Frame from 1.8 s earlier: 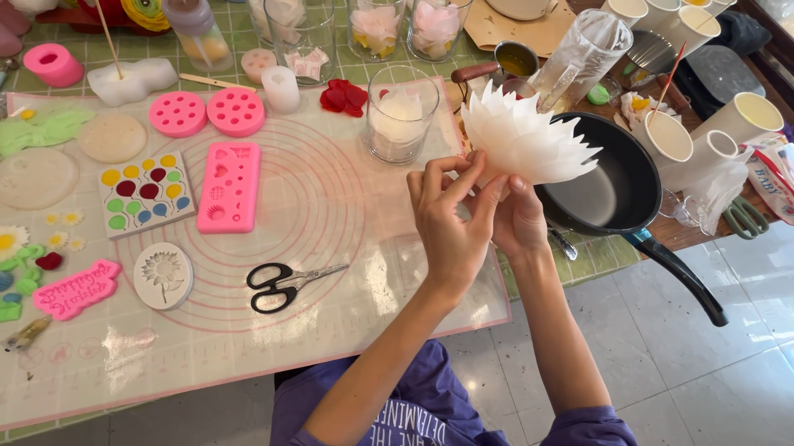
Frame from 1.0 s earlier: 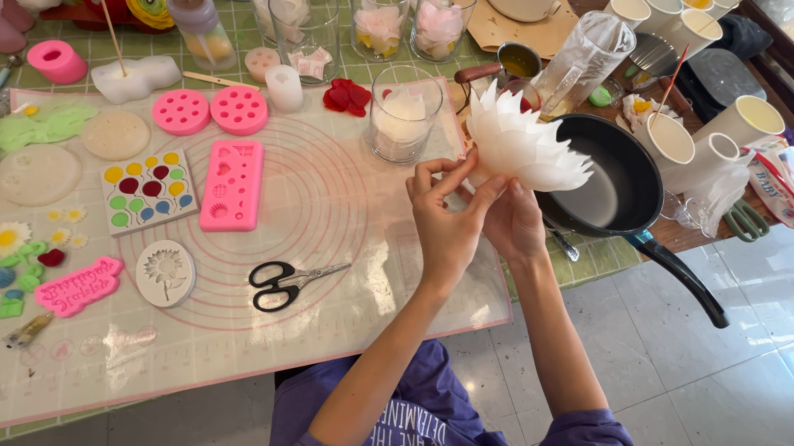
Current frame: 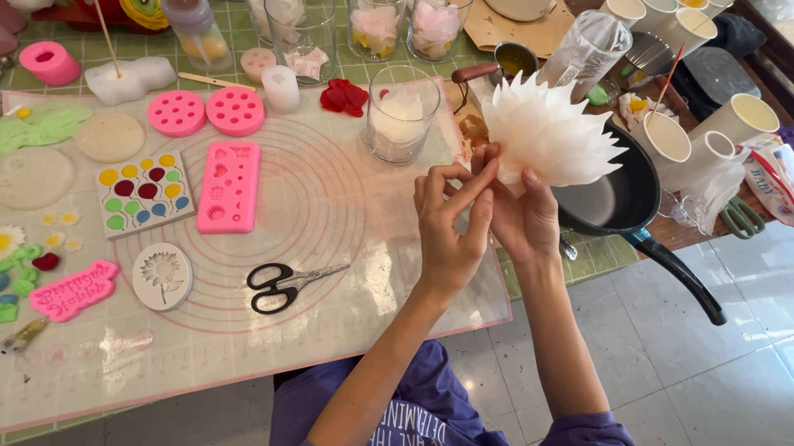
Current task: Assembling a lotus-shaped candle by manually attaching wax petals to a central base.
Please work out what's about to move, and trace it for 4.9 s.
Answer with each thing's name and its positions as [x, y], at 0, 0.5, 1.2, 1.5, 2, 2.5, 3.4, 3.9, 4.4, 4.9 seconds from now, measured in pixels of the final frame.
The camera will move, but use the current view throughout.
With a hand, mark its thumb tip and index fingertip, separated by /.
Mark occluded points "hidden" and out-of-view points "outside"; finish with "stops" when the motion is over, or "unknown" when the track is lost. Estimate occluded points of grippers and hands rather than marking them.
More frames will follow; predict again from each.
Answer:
white wax lotus candle: [543, 135] [534, 131] [494, 124] [481, 120] [472, 117] [472, 124] [475, 129] [464, 134] [471, 133] [474, 143]
left hand: [489, 198]/[497, 164] [497, 175]/[492, 160] [455, 178]/[474, 163] [442, 177]/[462, 161] [429, 172]/[449, 156] [427, 185]/[449, 159] [434, 185]/[448, 164] [426, 186]/[440, 167] [431, 183]/[447, 168] [442, 194]/[455, 176]
right hand: [530, 173]/[496, 146] [518, 169]/[484, 143] [492, 156]/[463, 139] [484, 155]/[455, 136] [477, 154]/[448, 129] [475, 162]/[450, 140] [469, 159]/[455, 145] [461, 164]/[447, 149] [474, 169]/[445, 150] [476, 181]/[445, 165]

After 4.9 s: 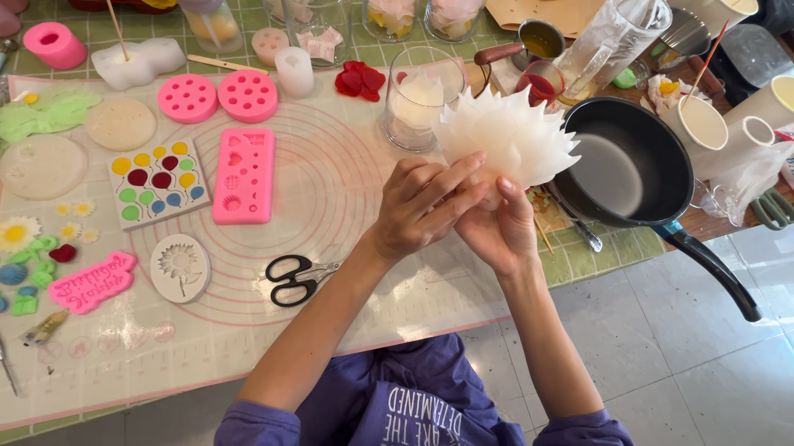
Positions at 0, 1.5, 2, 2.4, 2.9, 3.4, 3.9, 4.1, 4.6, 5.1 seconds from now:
left hand: [471, 195]/[486, 178] [470, 193]/[483, 191] [468, 193]/[487, 184] [482, 194]/[487, 179] [470, 194]/[489, 180] [470, 191]/[485, 174] [469, 196]/[490, 185] [464, 200]/[487, 185] [474, 200]/[492, 192] [470, 200]/[491, 194]

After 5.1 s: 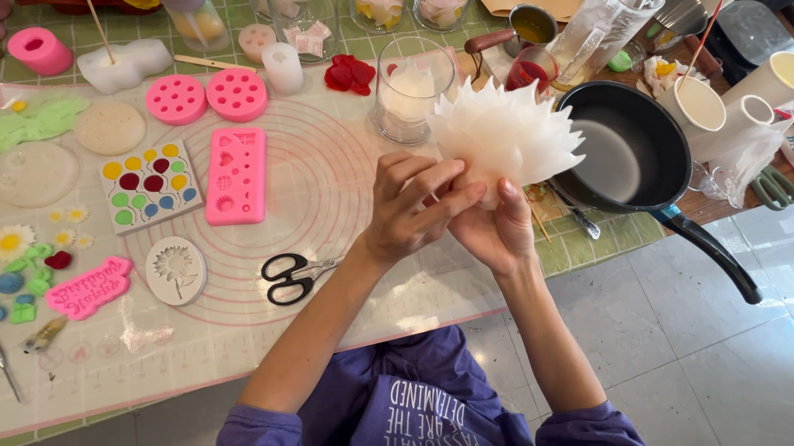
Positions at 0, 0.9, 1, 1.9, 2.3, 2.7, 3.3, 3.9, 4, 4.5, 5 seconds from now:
white wax lotus candle: [504, 138] [529, 129] [526, 129] [508, 133] [505, 130] [511, 133] [517, 140] [517, 126] [517, 132] [511, 133] [511, 144]
left hand: [462, 195]/[482, 189] [478, 191]/[477, 156] [480, 193]/[482, 164] [462, 184]/[471, 174] [459, 180]/[464, 173] [460, 179]/[466, 167] [458, 187]/[476, 173] [451, 172]/[460, 159] [458, 173]/[454, 153] [455, 174]/[450, 151] [454, 190]/[439, 167]
right hand: [506, 183]/[468, 152] [523, 174]/[482, 133] [518, 174]/[478, 137] [509, 177]/[461, 147] [506, 172]/[457, 143] [504, 175]/[458, 142] [497, 177]/[474, 146] [490, 176]/[478, 134] [479, 179]/[477, 135] [467, 179]/[474, 138] [473, 211]/[476, 174]

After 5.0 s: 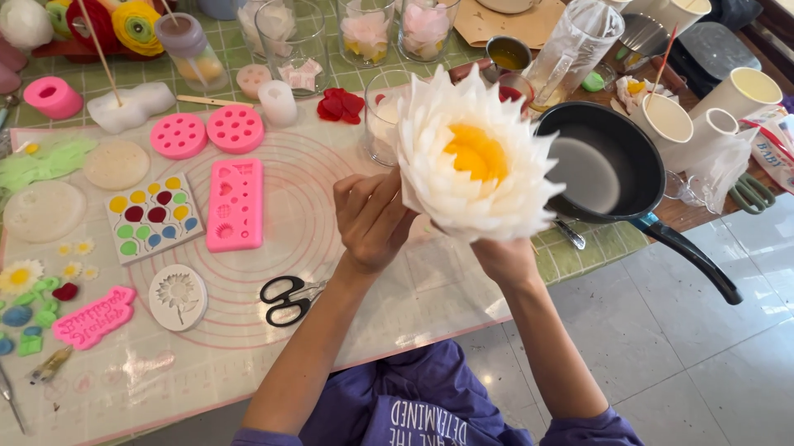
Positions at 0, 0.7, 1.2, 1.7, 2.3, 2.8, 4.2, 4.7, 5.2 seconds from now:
white wax lotus candle: [476, 155] [479, 151] [492, 157] [506, 162] [497, 177] [491, 173] [478, 175] [495, 155] [458, 174]
left hand: [427, 199]/[409, 179] [438, 200]/[433, 181] [450, 216]/[444, 179] [450, 234]/[458, 188] [452, 205]/[384, 112] [443, 199]/[384, 110] [444, 205]/[375, 110] [393, 152]/[405, 131] [395, 180]/[406, 162]
right hand: [448, 219]/[449, 184] [454, 201]/[438, 151] [465, 212]/[446, 153] [497, 222]/[466, 164] [495, 234]/[449, 150] [478, 235]/[429, 155] [462, 231]/[449, 168] [448, 199]/[452, 163] [452, 220]/[455, 188]

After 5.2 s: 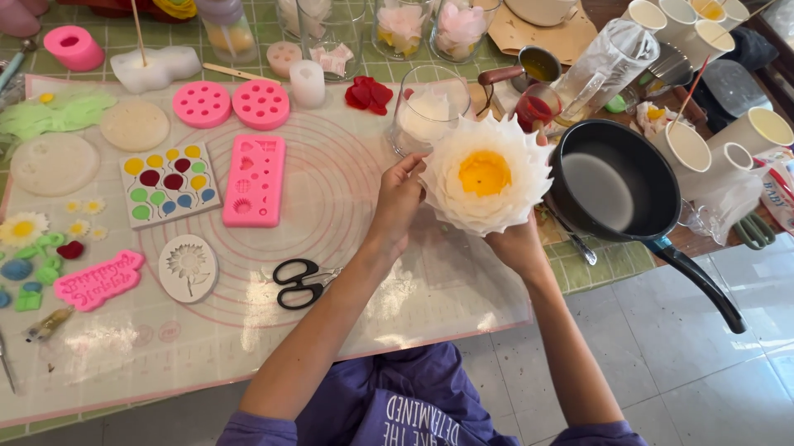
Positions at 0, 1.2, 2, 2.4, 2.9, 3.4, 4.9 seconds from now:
white wax lotus candle: [486, 175] [557, 146] [582, 143] [590, 158] [585, 170] [560, 175] [550, 173]
left hand: [425, 173]/[438, 157] [450, 119]/[439, 109] [436, 105]/[440, 97] [449, 105]/[461, 99] [442, 86]/[449, 84] [428, 82]/[429, 91] [429, 65]/[439, 64]
right hand: [472, 220]/[480, 189] [537, 195]/[528, 145] [532, 176]/[552, 147] [579, 195]/[551, 149] [580, 214]/[534, 164] [569, 217]/[494, 164] [558, 215]/[488, 163]

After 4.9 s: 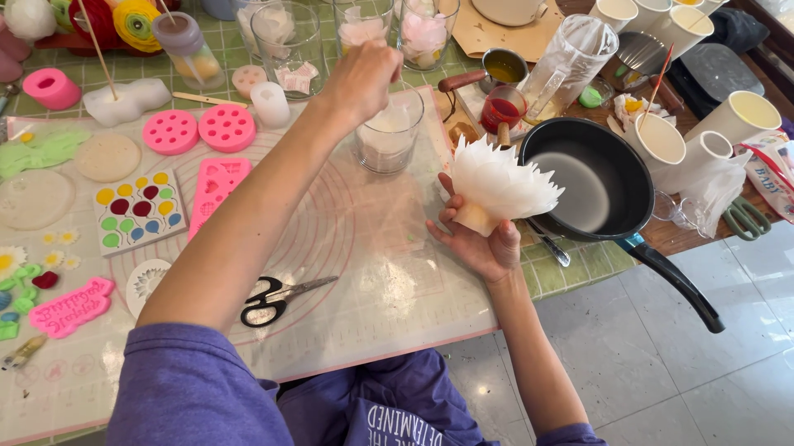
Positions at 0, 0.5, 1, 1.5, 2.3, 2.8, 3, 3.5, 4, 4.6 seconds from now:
white wax lotus candle: [500, 183] [496, 181] [499, 173] [478, 179] [465, 174] [474, 172] [481, 173] [481, 170] [480, 169] [510, 161]
thin white wax petal: hidden [401, 105] [406, 206] [386, 203] hidden hidden hidden hidden [597, 200] [475, 155]
left hand: [377, 83]/[387, 81] [395, 110]/[398, 92] [405, 187]/[404, 201] [392, 190]/[387, 190] [597, 162]/[601, 162] [586, 175]/[597, 165] [584, 184]/[593, 172] [594, 176]/[595, 172] [598, 204]/[596, 203] [476, 156]/[480, 139]
right hand: [506, 228]/[443, 177] [501, 223]/[442, 174] [500, 218]/[446, 163] [472, 223]/[442, 176] [465, 201]/[448, 174] [466, 203]/[447, 176] [472, 203]/[451, 177] [474, 202]/[452, 173] [471, 201]/[448, 181] [513, 185]/[466, 160]

